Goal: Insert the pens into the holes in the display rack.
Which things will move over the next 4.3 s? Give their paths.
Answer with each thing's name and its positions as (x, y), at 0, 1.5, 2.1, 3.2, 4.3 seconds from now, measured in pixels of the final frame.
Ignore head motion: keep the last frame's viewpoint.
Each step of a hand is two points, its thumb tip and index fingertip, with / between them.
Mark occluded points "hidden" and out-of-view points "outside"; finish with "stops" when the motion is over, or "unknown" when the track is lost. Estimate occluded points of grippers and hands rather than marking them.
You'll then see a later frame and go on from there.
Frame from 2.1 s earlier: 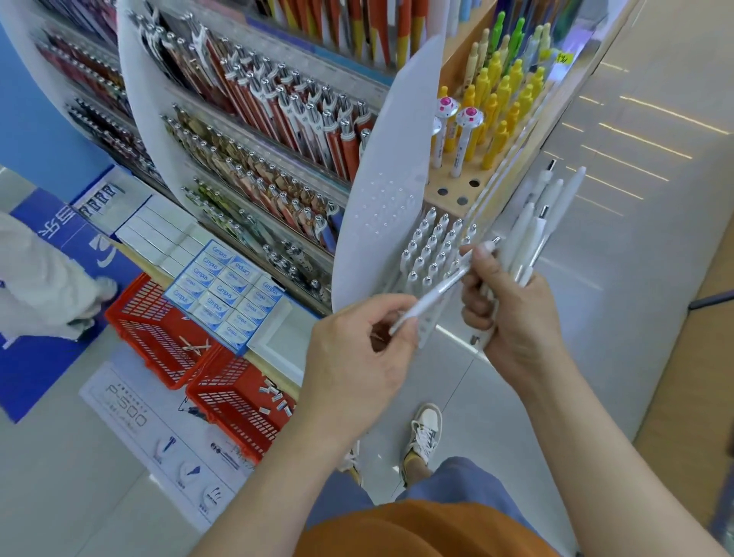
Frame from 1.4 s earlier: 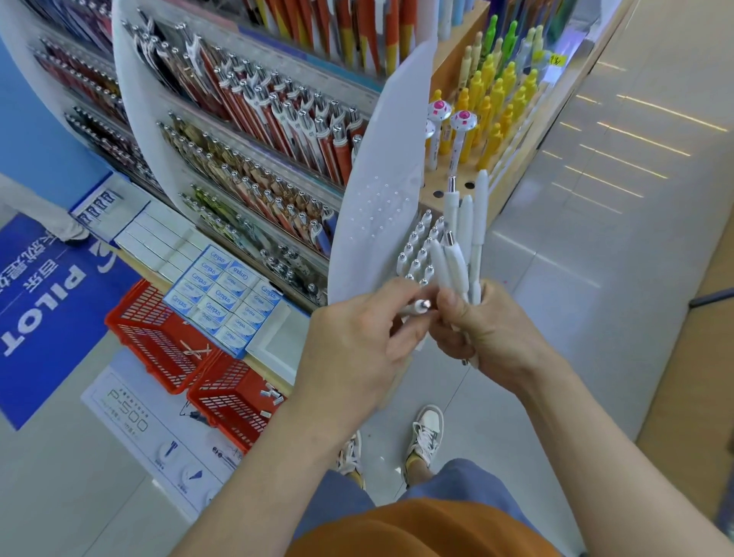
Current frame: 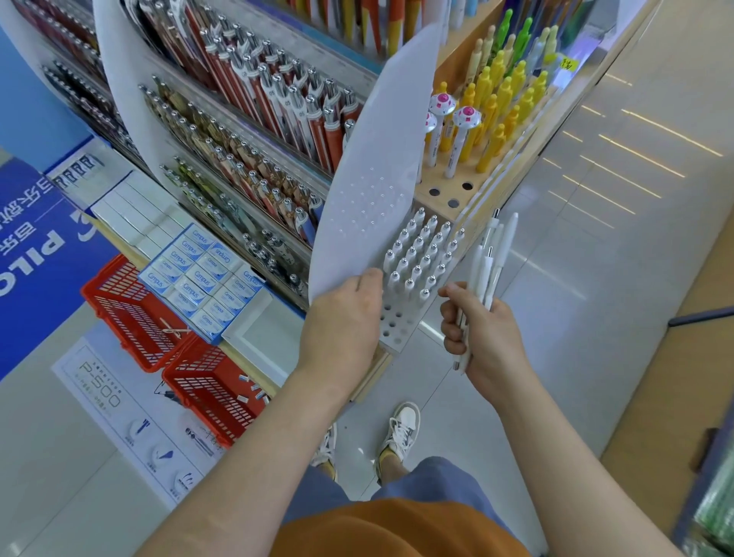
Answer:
bunch of white pens: (485, 281) (495, 303) (496, 314) (482, 313) (505, 277)
white pen: hidden (377, 290) (397, 299) (414, 312) hidden
left hand: (361, 310)/(370, 291) (368, 280)/(378, 268) (394, 299)/(409, 296) (421, 314)/(425, 296) (430, 345)/(422, 339)
right hand: (445, 291)/(442, 296) (456, 312)/(441, 315) (458, 330)/(450, 321) (447, 329)/(440, 312) (429, 295)/(456, 307)

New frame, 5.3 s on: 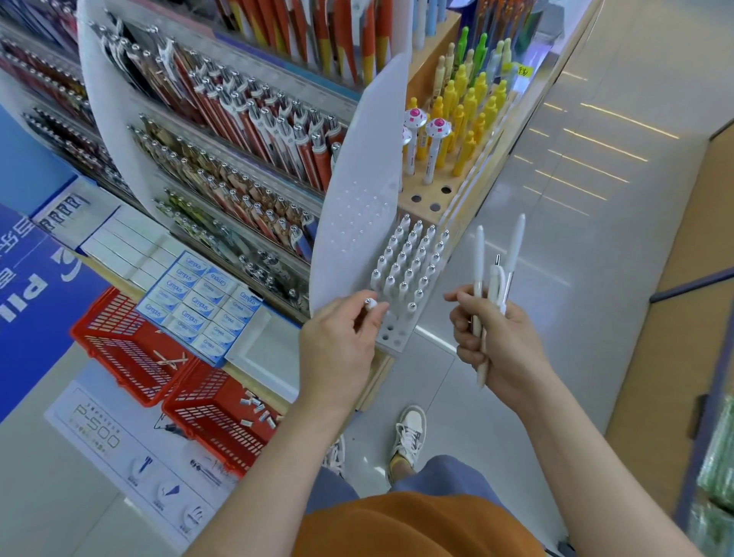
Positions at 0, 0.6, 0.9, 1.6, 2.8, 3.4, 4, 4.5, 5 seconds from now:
bunch of white pens: (495, 289) (486, 296) (474, 298) (446, 306) (486, 284) (479, 290) (461, 298) hidden hidden
white pen: (372, 304) (395, 304) (396, 300) hidden hidden hidden hidden hidden hidden
white pen: (478, 270) (461, 279) (448, 276) (399, 303) (362, 291) (380, 297) (378, 283) hidden hidden
white pen: hidden hidden hidden hidden (473, 301) (469, 304) (447, 305) (410, 304) (348, 295)
white pen: hidden hidden hidden hidden (503, 261) (493, 265) (470, 269) (462, 271) (483, 268)
left hand: (383, 304)/(380, 301) (398, 304)/(392, 320) (399, 313)/(393, 308) (397, 302)/(400, 283) (373, 291)/(377, 289) (386, 297)/(385, 302) (385, 298)/(380, 278) (372, 269)/(375, 267) (333, 283)/(338, 271)
right hand: (456, 300)/(447, 302) (453, 322)/(436, 306) (446, 305)/(425, 304) (416, 335)/(403, 344) (458, 291)/(438, 277) (450, 295)/(431, 283) (441, 296)/(411, 305) (436, 308)/(411, 326) (448, 297)/(437, 305)

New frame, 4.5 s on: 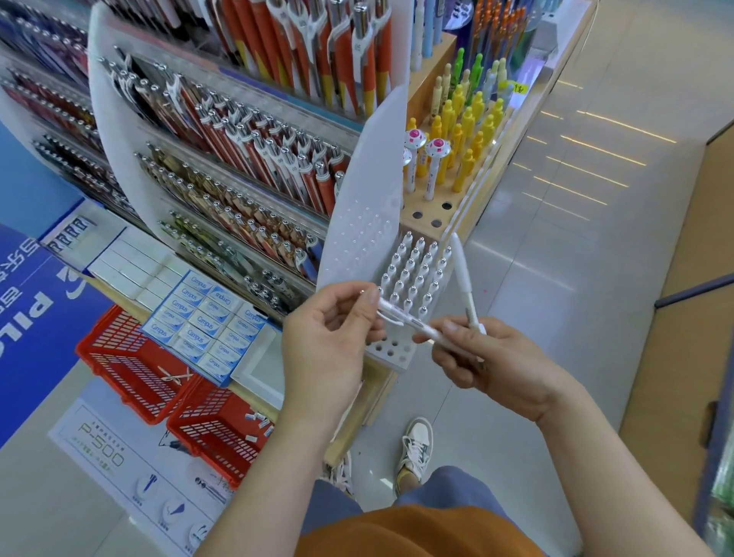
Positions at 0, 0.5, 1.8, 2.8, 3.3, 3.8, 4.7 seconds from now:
white pen: (415, 324) (353, 319) (372, 314) hidden hidden hidden hidden
white pen: (466, 289) (486, 285) (447, 299) (430, 300) (384, 318) (381, 325) (405, 340)
left hand: (377, 291)/(379, 288) (339, 307)/(343, 296) (376, 315)/(371, 323) (423, 319)/(425, 315) (369, 296)/(375, 281) (394, 324)/(392, 313) (412, 334)/(403, 345)
right hand: (441, 327)/(416, 344) (452, 314)/(441, 322) (460, 317)/(434, 310) (483, 280)/(434, 317) (417, 351)/(405, 358) (435, 336)/(426, 319) (420, 350)/(422, 321)

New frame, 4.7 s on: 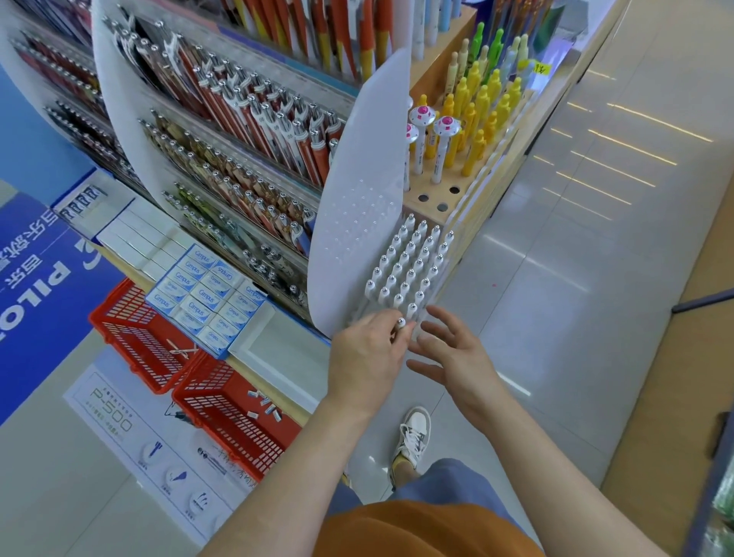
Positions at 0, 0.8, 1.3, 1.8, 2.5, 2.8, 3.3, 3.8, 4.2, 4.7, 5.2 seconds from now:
bunch of white pens: (181, 350) (181, 350) (181, 350) (181, 350) (181, 350) (181, 350) (179, 344) (185, 341) (189, 334) (112, 323) outside
left hand: (408, 318)/(399, 329) (192, 422)/(210, 406) outside outside (158, 347)/(164, 344) (176, 356)/(186, 348) (184, 316)/(189, 312) (192, 314)/(199, 308) (200, 310)/(205, 306) (141, 323)/(143, 326) outside/(3, 333)
right hand: (415, 336)/(421, 307) (330, 342)/(308, 345) outside (49, 408)/(41, 402) (187, 354)/(194, 338) (211, 345)/(212, 337) (187, 349)/(199, 348) (201, 345)/(205, 349) (202, 327)/(201, 330) (135, 319)/(139, 322) (8, 326)/(5, 331)

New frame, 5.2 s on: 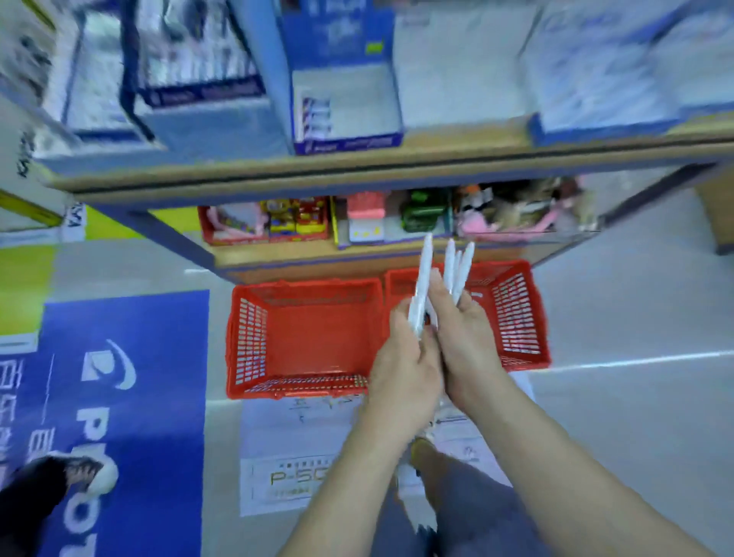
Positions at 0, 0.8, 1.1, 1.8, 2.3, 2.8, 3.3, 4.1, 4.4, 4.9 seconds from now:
bunch of white pens: (439, 287) outside outside outside outside outside outside outside outside outside
left hand: (430, 320)/(426, 291) outside outside outside outside outside outside outside outside outside
right hand: (430, 273)/(417, 294) outside outside outside outside outside outside outside outside outside

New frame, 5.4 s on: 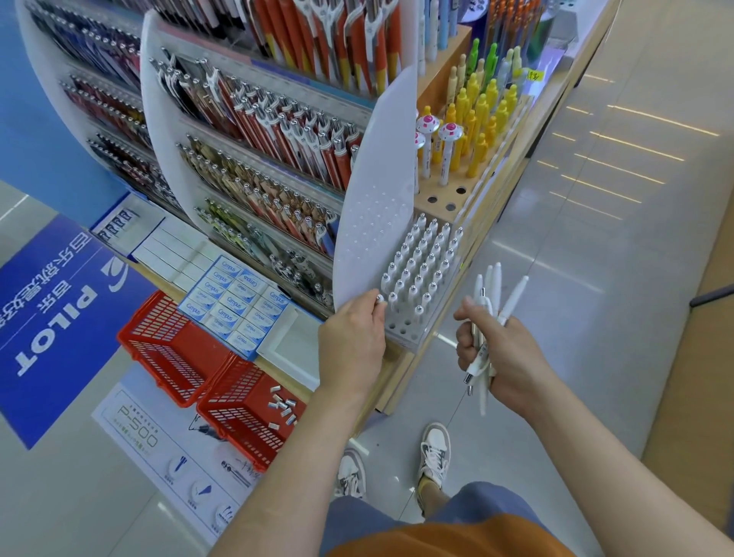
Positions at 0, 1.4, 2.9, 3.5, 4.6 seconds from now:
bunch of white pens: (487, 327) (468, 317) (476, 333) (468, 336) (473, 298)
white pen: hidden (425, 313) (388, 317) (403, 307) hidden
left hand: (380, 301)/(380, 309) (387, 308)/(387, 297) (380, 317)/(377, 318) (403, 313)/(399, 308) (409, 348)/(421, 346)
right hand: (460, 300)/(457, 319) (443, 290)/(460, 310) (463, 289)/(447, 311) (449, 309)/(439, 313) (459, 262)/(444, 290)

